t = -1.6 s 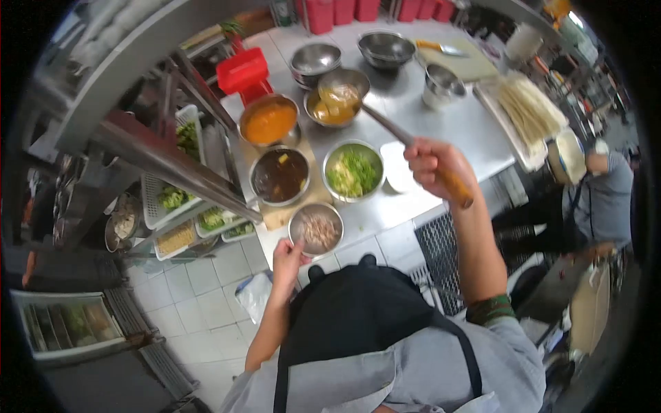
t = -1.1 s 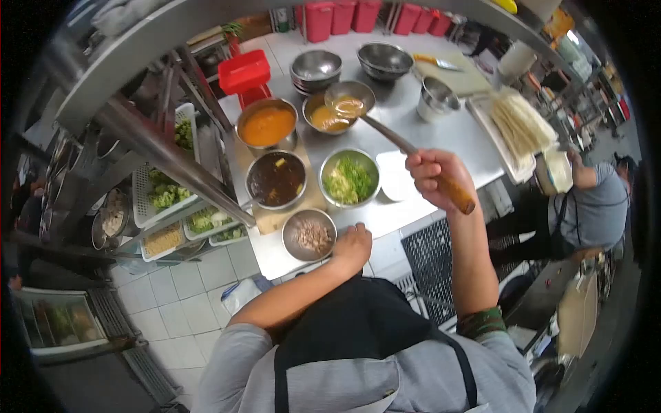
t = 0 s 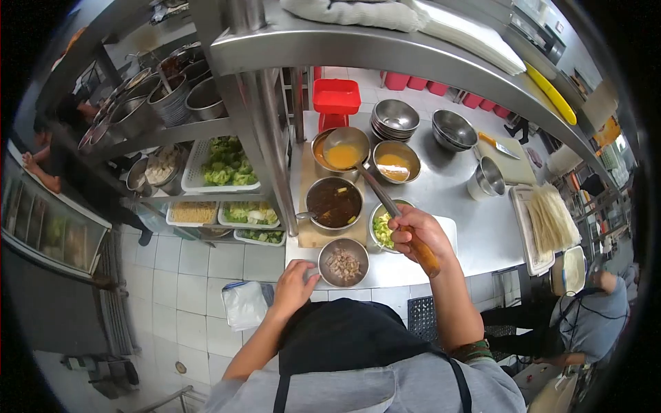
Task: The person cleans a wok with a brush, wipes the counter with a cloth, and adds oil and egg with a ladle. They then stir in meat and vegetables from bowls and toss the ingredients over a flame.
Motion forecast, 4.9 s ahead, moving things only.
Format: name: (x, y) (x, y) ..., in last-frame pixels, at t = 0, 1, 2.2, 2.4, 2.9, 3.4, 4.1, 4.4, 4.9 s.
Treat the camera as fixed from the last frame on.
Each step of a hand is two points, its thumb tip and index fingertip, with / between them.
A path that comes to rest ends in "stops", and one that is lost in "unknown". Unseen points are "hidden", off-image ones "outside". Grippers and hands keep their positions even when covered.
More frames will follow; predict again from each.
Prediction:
steel ladle with wooden handle: (378, 192) (389, 186) (455, 368) outside hidden hidden hidden hidden hidden
small steel bowl: (343, 263) (344, 263) (410, 166) (474, 260) outside hidden outside outside outside
left hand: (317, 277)/(312, 267) (324, 272)/(315, 266) (399, 175)/(399, 175) (461, 268)/(458, 269) outside unknown
right hand: (400, 219)/(391, 209) (418, 200)/(419, 202) (443, 403)/(445, 384) outside unknown

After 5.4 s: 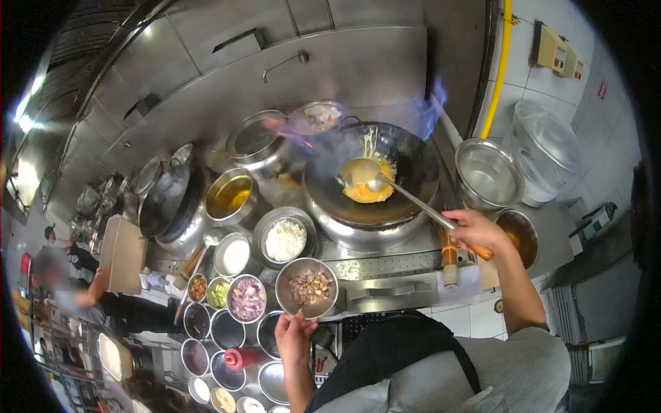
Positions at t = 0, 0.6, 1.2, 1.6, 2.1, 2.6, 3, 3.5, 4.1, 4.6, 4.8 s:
steel ladle with wooden handle: (411, 198) (413, 191) (443, 185) (460, 170) (412, 184) (383, 284) hidden hidden hidden hidden hidden
small steel bowl: (307, 289) (313, 276) (341, 162) (364, 141) (275, 210) outside outside outside stops
left hand: (299, 313)/(297, 318) (304, 300)/(301, 306) (329, 179)/(325, 184) (353, 153)/(350, 150) (277, 242)/(276, 242) outside outside outside outside outside outside
right hand: (447, 232)/(439, 214) (439, 227)/(435, 210) (478, 229)/(466, 207) (490, 217)/(479, 197) (458, 210)/(445, 192) (392, 289)/(381, 266) (358, 391)/(347, 371) (344, 400)/(324, 391) outside outside outside

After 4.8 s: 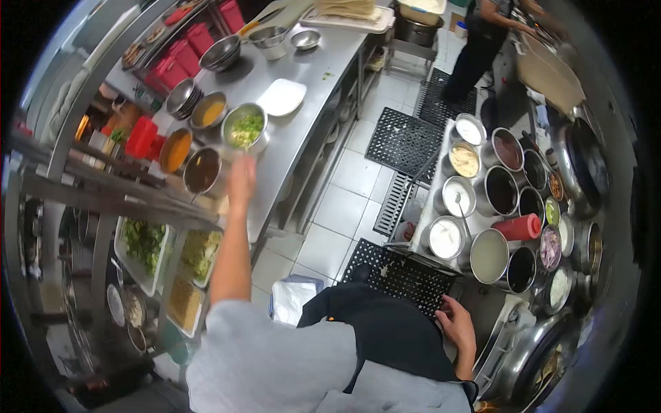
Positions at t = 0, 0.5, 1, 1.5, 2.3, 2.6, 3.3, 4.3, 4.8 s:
left hand: (255, 165)/(249, 157) (354, 294)/(351, 288) (477, 331)/(472, 325) (501, 356)/(503, 345) (544, 391)/(550, 387) (535, 400)/(537, 394) (542, 394)/(545, 390) (513, 388)/(513, 385) (506, 393)/(500, 390)
right hand: (436, 315)/(444, 299) (506, 338)/(513, 328) outside outside outside outside outside outside outside/(522, 411)

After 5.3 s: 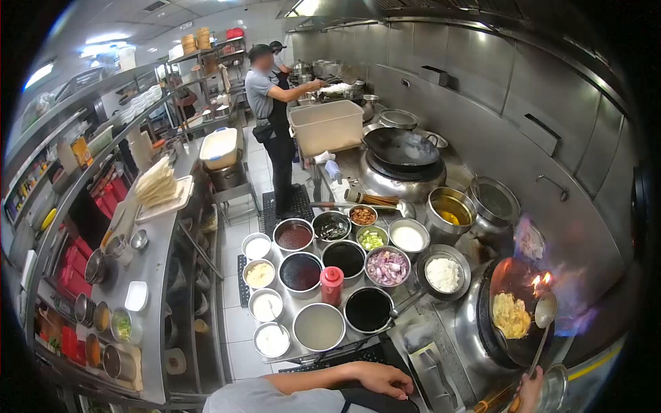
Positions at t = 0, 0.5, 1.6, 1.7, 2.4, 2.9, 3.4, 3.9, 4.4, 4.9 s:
steel ladle with wooden handle: (540, 349) (524, 355) (544, 351) (538, 347) (534, 349) (544, 361) (543, 363) (547, 362) (547, 357) (564, 334)
large black wok: (519, 311) (519, 311) (519, 311) (519, 311) (519, 311) (518, 316) (508, 324) (508, 325) (508, 323) (520, 311)
left hand: (404, 399)/(408, 394) (388, 386)/(397, 381) (437, 388)/(441, 379) (440, 390)/(445, 382) (492, 361)/(495, 352) (509, 360)/(507, 353) (491, 379)/(489, 374) (490, 376)/(489, 370) (483, 370)/(483, 366) (511, 349)/(511, 344)
right hand: (525, 376)/(533, 366) (518, 388)/(524, 378) (526, 382)/(535, 371) (522, 377)/(530, 367) (521, 380)/(528, 370) (533, 409)/(544, 389) (538, 412)/(549, 393) (540, 412)/(550, 394) (538, 407)/(549, 389) (549, 374)/(560, 359)

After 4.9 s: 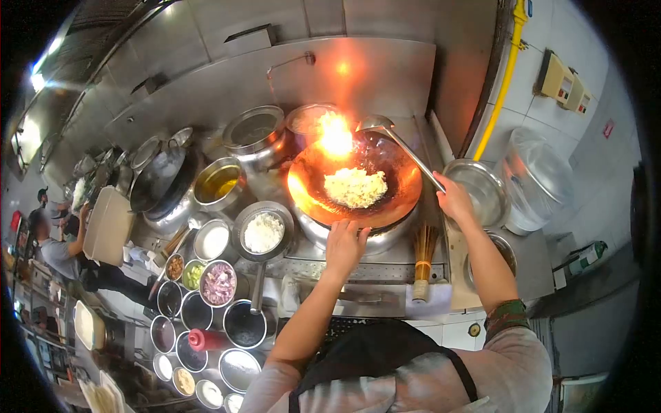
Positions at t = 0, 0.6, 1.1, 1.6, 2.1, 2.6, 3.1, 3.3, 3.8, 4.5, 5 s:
steel ladle with wooden handle: (411, 155) (409, 194) (417, 188) (416, 189) (414, 150) (409, 150) (409, 146) (416, 169) (419, 186) (384, 197) (420, 190)
large black wok: (355, 179) (354, 181) (356, 201) (355, 199) (356, 183) stops
left hand: (366, 230)/(360, 227) (367, 232)/(360, 232) (368, 263)/(361, 262) (365, 268)/(361, 258) (355, 241)/(349, 229) (343, 333)/(339, 330) (372, 316)/(368, 311) (372, 320)/(368, 317) (334, 314)/(330, 313) (256, 252)/(260, 258) (250, 245)/(252, 245)
right hand: (441, 193)/(436, 173) (463, 228)/(450, 207) (469, 219)/(456, 199) (472, 225)/(460, 205) (457, 182)/(446, 164) (454, 184)/(442, 166) (459, 171)/(445, 153) (465, 186)/(451, 169) (472, 214)/(459, 197) (410, 240)/(407, 222) (467, 226)/(454, 203)

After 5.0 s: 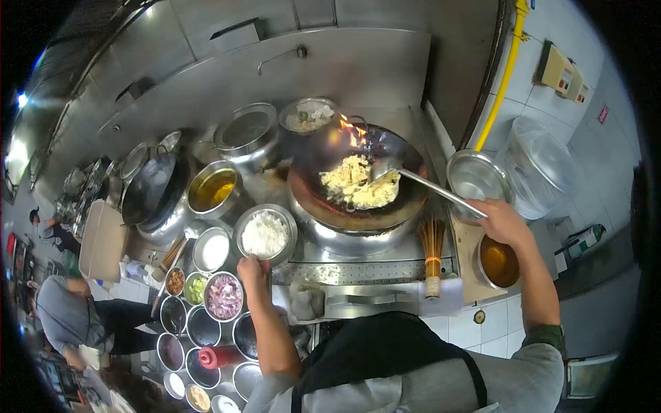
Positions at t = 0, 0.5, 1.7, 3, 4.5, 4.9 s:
steel ladle with wooden handle: (434, 188) (439, 190) (415, 206) (407, 268) (407, 268) hidden
medium steel rice bowl: (264, 233) (316, 162) (207, 258) outside hidden hidden
left hand: (253, 254)/(256, 254) (295, 181)/(293, 188) (224, 292)/(226, 296) outside outside outside
right hand: (482, 223)/(468, 201) (481, 222)/(470, 203) (433, 227)/(428, 232) outside/(313, 410) (328, 411)/(324, 399) (326, 409)/(321, 401)

